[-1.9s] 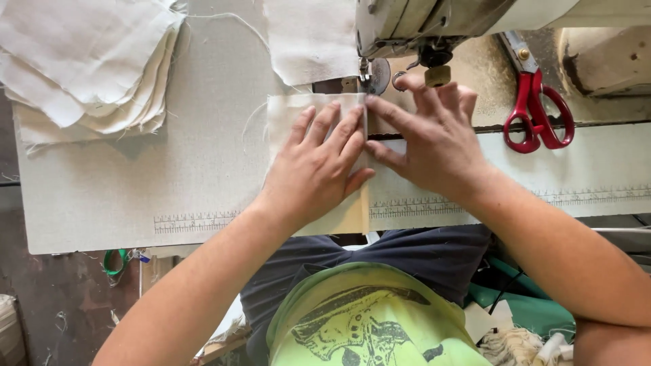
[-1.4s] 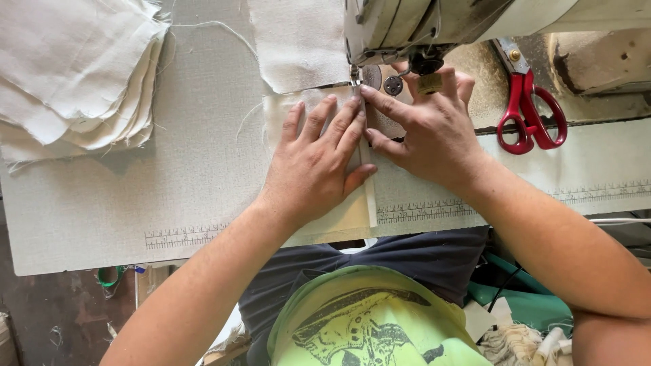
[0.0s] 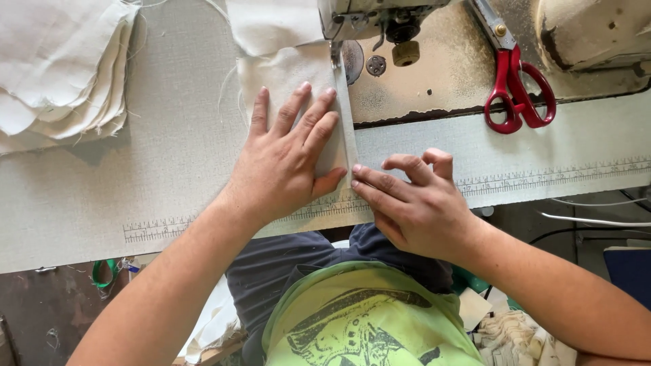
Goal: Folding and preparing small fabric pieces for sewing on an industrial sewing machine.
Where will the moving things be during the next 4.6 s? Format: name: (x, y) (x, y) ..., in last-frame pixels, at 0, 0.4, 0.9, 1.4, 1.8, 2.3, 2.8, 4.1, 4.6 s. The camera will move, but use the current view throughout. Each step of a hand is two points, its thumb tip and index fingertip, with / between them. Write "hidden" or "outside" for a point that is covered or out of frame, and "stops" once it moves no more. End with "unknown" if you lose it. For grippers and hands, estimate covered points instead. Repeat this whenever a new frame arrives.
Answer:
white fabric square: (295, 122) (287, 74) (282, 21) (279, 36) stops
white fabric square: (49, 43) (49, 43) (49, 43) (49, 43) (120, 63) (336, 198) (327, 200) (290, 212) (302, 213)
left hand: (348, 173)/(333, 113) (342, 131)/(328, 66) (342, 65)/outside (83, 71)/(36, 44) (142, 90)/(143, 97) (297, 156)/(291, 156) (261, 144)/(278, 154) (317, 187)/(301, 159) (350, 208)/(328, 156)
right hand: (370, 203)/(353, 184) (357, 157)/(345, 141) (350, 98)/(339, 78) (413, 147)/(408, 123) (387, 163)/(381, 148) (381, 176)/(382, 144) (389, 142)/(385, 153) (361, 269)/(358, 252) (343, 110)/(346, 103)

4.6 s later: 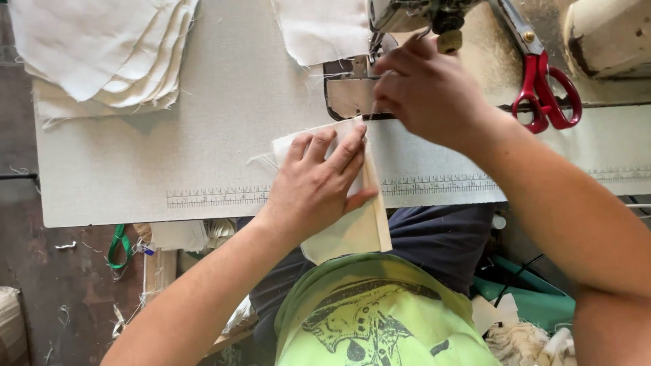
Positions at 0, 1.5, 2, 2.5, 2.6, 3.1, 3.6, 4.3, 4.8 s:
white fabric square: (334, 191) (339, 125) (343, 120) (346, 117) (346, 117) (345, 115) (342, 112) (340, 65) (338, 26)
left hand: (379, 190)/(362, 140) (388, 140)/(379, 78) (386, 137)/(376, 80) (392, 150)/(378, 92) (388, 149)/(388, 111) (390, 154)/(385, 116) (378, 152)/(383, 113) (378, 131)/(370, 70) (381, 70)/(374, 12)
right hand: (378, 100)/(379, 95) (382, 99)/(382, 54) (387, 174)/(403, 166) (400, 176)/(403, 179) (398, 173)/(401, 179) (390, 179)/(395, 172) (390, 188)/(385, 177) (389, 149)/(383, 133) (386, 98)/(379, 80)

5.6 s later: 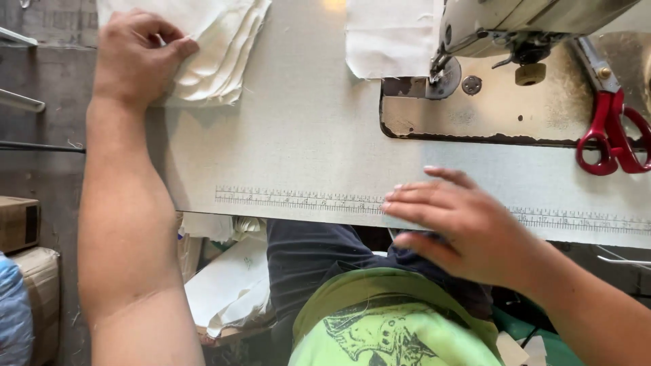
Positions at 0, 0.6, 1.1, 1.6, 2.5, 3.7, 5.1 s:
white fabric square: (173, 30) (403, 207) (405, 203) (403, 204) (380, 202) (390, 147) (396, 110)
left hand: (192, 41)/(184, 41) (370, 174)/(394, 134) (361, 142)/(365, 147) (359, 146)/(357, 145) (357, 153)/(359, 142) (438, 150)/(437, 95) (428, 160)/(428, 115)
right hand: (397, 249)/(382, 220) (454, 204)/(452, 196) (469, 165)/(468, 170) (459, 171)/(464, 166) (442, 228)/(436, 218) (437, 111)/(441, 77) (442, 193)/(433, 178)

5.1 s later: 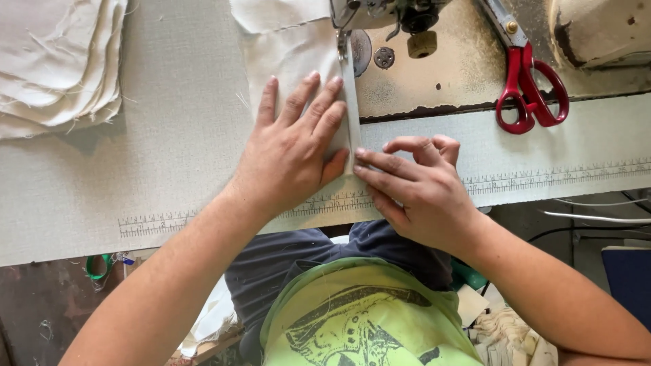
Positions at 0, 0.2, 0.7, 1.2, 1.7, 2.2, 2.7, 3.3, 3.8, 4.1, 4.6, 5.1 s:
white fabric square: (300, 104) (297, 80) (289, 32) (285, 28) stops
white fabric square: (43, 37) (43, 37) (43, 37) (43, 37) (123, 53) (321, 190) (325, 196) (327, 184) (328, 182) (328, 182) (330, 179) (296, 188)
left hand: (349, 152)/(342, 101) (346, 129)/(336, 76) (345, 62)/(334, 5) (62, 31)/(23, 15) (142, 90)/(140, 102) (330, 220)/(284, 155) (281, 147)/(281, 127) (177, 95)/(161, 43) (262, 122)/(272, 127) (271, 125)/(270, 123) (272, 119)/(274, 122) (342, 170)/(309, 128)
right hand: (367, 185)/(355, 170) (366, 160)/(353, 148) (362, 102)/(345, 85) (421, 132)/(413, 112) (390, 161)/(383, 146) (384, 182)/(408, 115) (375, 184)/(386, 122) (397, 149)/(391, 148) (398, 141)/(390, 143) (384, 146)/(389, 138) (394, 138)/(390, 137) (361, 251)/(360, 229)

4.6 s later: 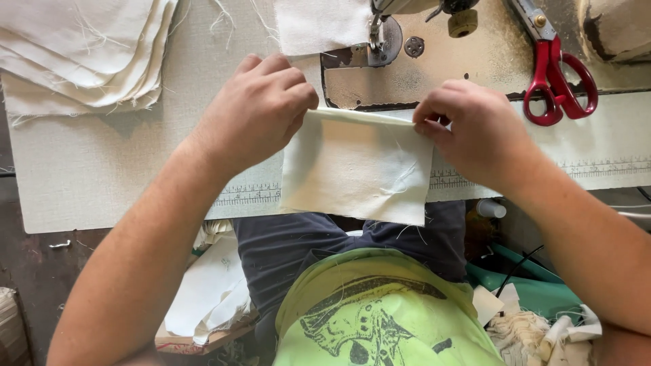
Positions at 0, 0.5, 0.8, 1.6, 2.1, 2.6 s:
white fabric square: (356, 166) (324, 172) (341, 158) (335, 127) (332, 117) (335, 108)
left hand: (306, 103)/(307, 106) (369, 156)/(340, 113) (398, 150)/(381, 101) (389, 112)/(377, 68) (389, 115)/(378, 57) (377, 138)/(372, 113)
right hand: (422, 126)/(418, 125) (388, 232)/(387, 212) (400, 114)/(399, 94) (383, 85)/(383, 41) (381, 82)/(381, 34) (387, 171)/(398, 169)

